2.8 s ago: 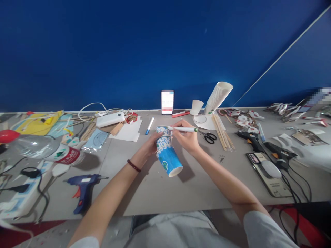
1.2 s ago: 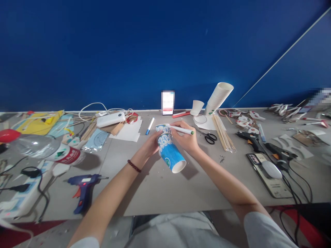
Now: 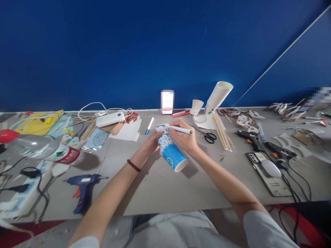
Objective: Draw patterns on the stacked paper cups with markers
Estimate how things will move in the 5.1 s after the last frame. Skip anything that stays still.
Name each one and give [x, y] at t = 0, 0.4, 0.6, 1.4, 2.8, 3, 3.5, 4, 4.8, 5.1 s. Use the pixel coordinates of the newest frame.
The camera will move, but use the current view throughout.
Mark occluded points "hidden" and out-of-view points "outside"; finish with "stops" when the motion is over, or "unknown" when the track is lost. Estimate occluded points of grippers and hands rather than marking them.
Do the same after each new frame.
stacked blue and white patterned paper cups: [170, 147] [169, 147] [166, 147] [159, 148] stops

